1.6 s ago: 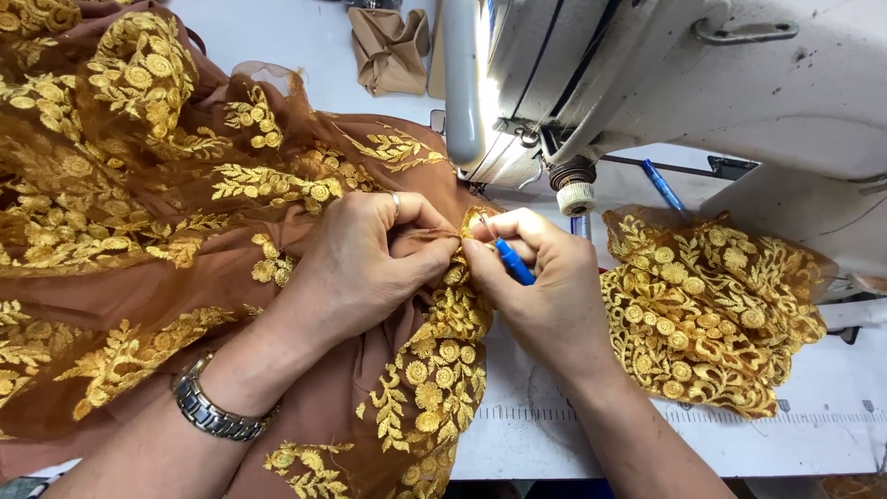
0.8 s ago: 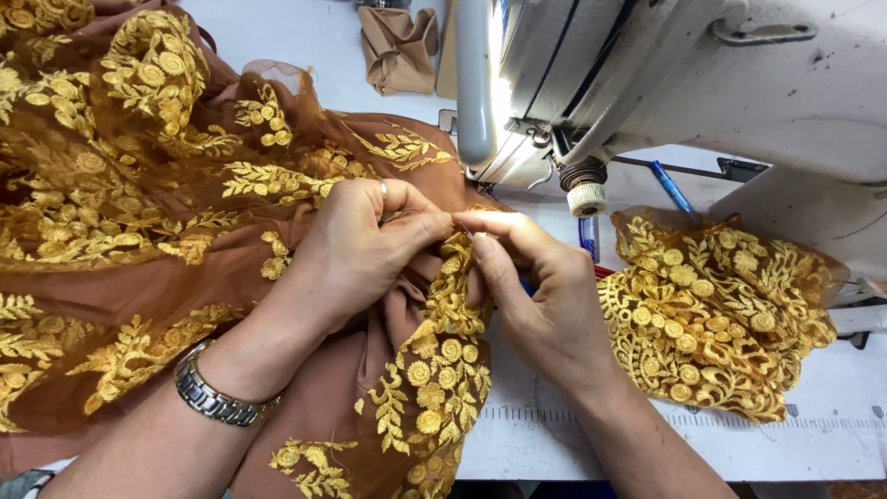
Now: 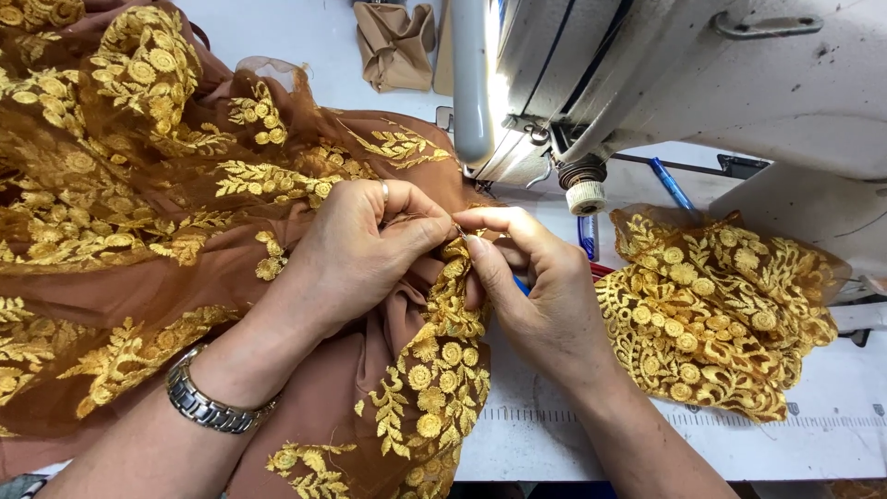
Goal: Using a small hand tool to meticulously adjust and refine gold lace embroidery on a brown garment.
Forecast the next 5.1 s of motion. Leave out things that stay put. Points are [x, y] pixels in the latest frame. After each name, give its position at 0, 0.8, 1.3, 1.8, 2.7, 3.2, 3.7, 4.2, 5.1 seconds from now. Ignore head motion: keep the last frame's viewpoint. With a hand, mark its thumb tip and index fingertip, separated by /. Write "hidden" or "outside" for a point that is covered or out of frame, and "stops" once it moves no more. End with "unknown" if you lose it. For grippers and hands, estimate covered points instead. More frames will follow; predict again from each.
blue seam ripper: [518, 281] [519, 280] [522, 266] [525, 254] [519, 269] [515, 278] [520, 277] [520, 280] [526, 248]
left hand: [451, 221]/[453, 238] [458, 222]/[456, 239] [472, 246]/[474, 260] [460, 227]/[461, 238] [448, 216]/[444, 233] [446, 215]/[450, 235] [449, 216]/[457, 237] [460, 224]/[464, 239] [472, 244]/[463, 255]
right hand: [468, 245]/[453, 222] [470, 244]/[455, 224] [472, 240]/[477, 253] [479, 234]/[486, 234] [478, 247]/[453, 236] [470, 243]/[463, 229] [473, 241]/[464, 229] [474, 240]/[461, 226] [541, 195]/[497, 225]

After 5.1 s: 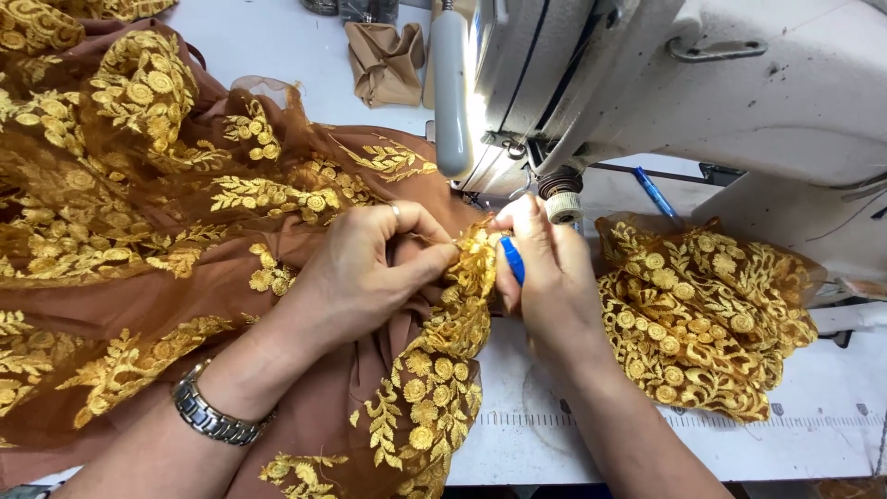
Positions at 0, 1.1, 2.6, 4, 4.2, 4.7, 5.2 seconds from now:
brown garment with gold lace: [229, 245] [213, 249] [207, 261] [217, 278] [213, 284] [218, 286] [228, 287]
blue seam ripper: [511, 256] hidden hidden [649, 282] [590, 306] [580, 300] [605, 293]
left hand: [458, 253]/[450, 264] [484, 322]/[464, 248] [475, 322]/[490, 277] [474, 337]/[483, 320] [478, 342]/[488, 316] [487, 354]/[492, 293] [495, 351]/[500, 338]
right hand: [523, 205]/[483, 234] [487, 246]/[460, 224] [539, 274]/[523, 303] [608, 258]/[594, 262] [537, 289]/[528, 301] [515, 298]/[512, 302] [574, 280]/[560, 287]

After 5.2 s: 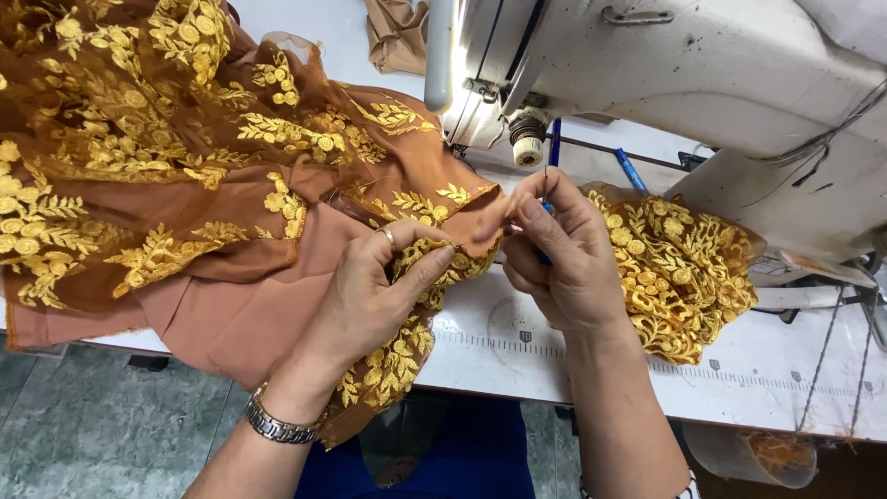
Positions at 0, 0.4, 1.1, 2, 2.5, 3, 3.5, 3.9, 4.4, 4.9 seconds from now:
brown garment with gold lace: [243, 187] [245, 190] [241, 185] [236, 190] [442, 258] [442, 258] [442, 258] [442, 258] [205, 187] [213, 181]
blue seam ripper: [545, 211] [516, 236] [560, 225] [590, 244] [684, 368] outside outside outside [675, 491] [517, 331]
left hand: [452, 250]/[460, 246] [454, 254]/[462, 256] [409, 232]/[422, 234] [413, 247]/[401, 192] [643, 330]/[647, 322] [855, 457]/[837, 443] [865, 455]/outside [746, 406]/[855, 380] [419, 319]/[403, 305] [463, 320]/[447, 271]
right hand: [520, 197]/[511, 205] [476, 224]/[474, 239] [520, 206]/[511, 211] [562, 217]/[541, 216] [677, 334]/[641, 302] outside outside outside [645, 459]/[601, 446] [452, 319]/[462, 307]

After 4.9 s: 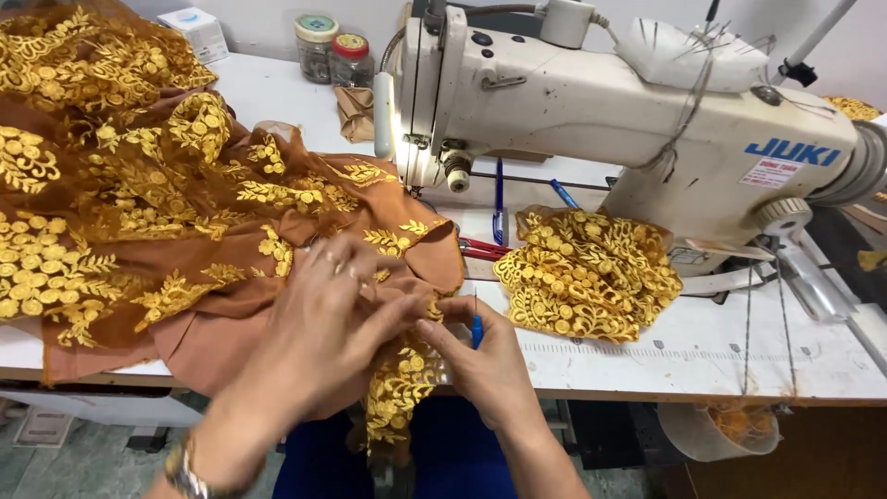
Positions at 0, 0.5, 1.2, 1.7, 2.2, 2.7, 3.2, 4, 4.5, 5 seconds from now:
brown garment with gold lace: [222, 229] [222, 219] [204, 228] [183, 226] [206, 219] [214, 213] [218, 212] [218, 219] stops
blue seam ripper: [477, 328] [478, 328] [424, 246] [411, 229] [431, 215] [423, 219] stops
left hand: [421, 312]/[408, 278] [410, 269]/[411, 230] [212, 127]/[207, 123] [389, 278]/[362, 269] [325, 188]/[345, 169] [379, 213]/[360, 214] [369, 229]/[381, 219] [359, 220]/[381, 218] [379, 221]/[382, 223] [376, 217]/[373, 223]
right hand: [419, 323]/[430, 316] [435, 320]/[450, 324] [388, 242]/[385, 249] [371, 225]/[378, 240] [381, 218]/[382, 217] [382, 219]/[381, 215] [382, 218]/[377, 217] [381, 223]/[377, 227] [387, 221]/[381, 226] [391, 214]/[385, 214]

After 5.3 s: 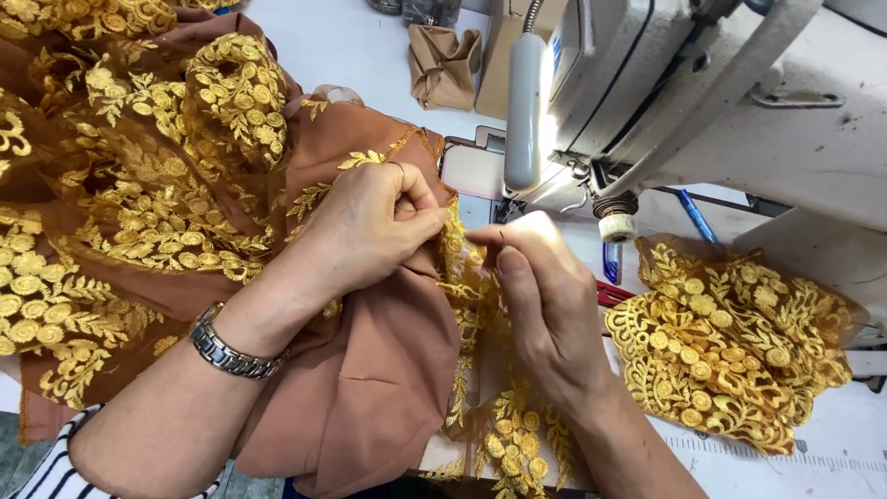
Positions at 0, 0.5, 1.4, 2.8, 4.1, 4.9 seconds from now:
brown garment with gold lace: [247, 229] [254, 220] [258, 223] stops
blue seam ripper: [521, 275] [527, 299] hidden [523, 268] [494, 246] [510, 276]
left hand: [438, 220]/[432, 228] [465, 214]/[430, 247] [468, 223]/[454, 242] [470, 253]/[452, 258] [466, 227]/[456, 245] [466, 233]/[461, 249]
right hand: [509, 248]/[469, 226] [488, 254]/[475, 224] [486, 252]/[469, 221] [485, 249]/[486, 249] [487, 249]/[465, 222] [475, 257]/[479, 247]

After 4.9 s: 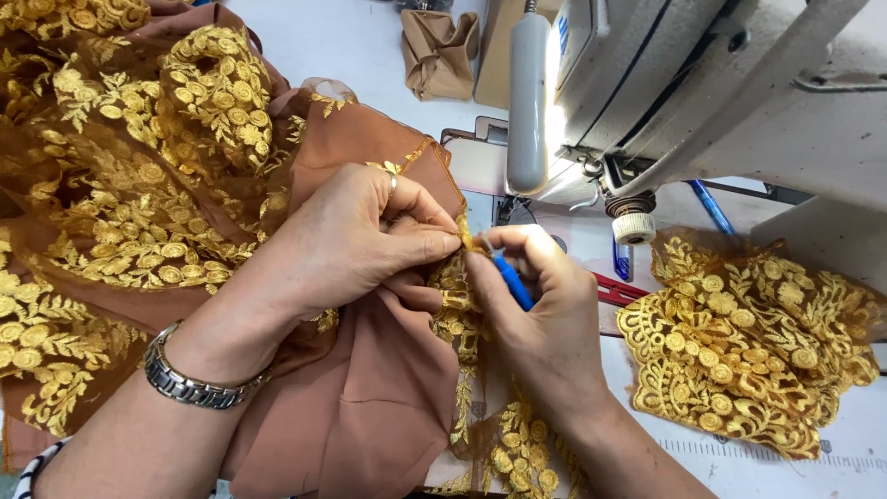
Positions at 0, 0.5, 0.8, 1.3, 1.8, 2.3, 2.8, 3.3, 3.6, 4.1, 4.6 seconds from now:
blue seam ripper: [510, 279] [519, 295] [525, 306] [525, 305] [524, 306] [527, 308] [517, 255] [514, 256] hidden hidden hidden
left hand: [462, 234]/[457, 251] [460, 222]/[448, 243] [463, 224]/[441, 254] [469, 234]/[471, 247] [463, 235]/[468, 248] [465, 236]/[470, 250] [467, 234]/[473, 251] [460, 234]/[470, 246] [463, 236]/[468, 245] [466, 239]/[470, 251] [488, 276]/[493, 296]
right hand: [472, 259]/[476, 248] [483, 266]/[469, 223] [482, 259]/[470, 214] [482, 257]/[474, 222] [479, 259]/[473, 226] [482, 258]/[469, 228] [487, 252]/[464, 233] [487, 259]/[460, 227] [487, 259]/[459, 231] [481, 261]/[463, 233] [495, 241]/[498, 285]

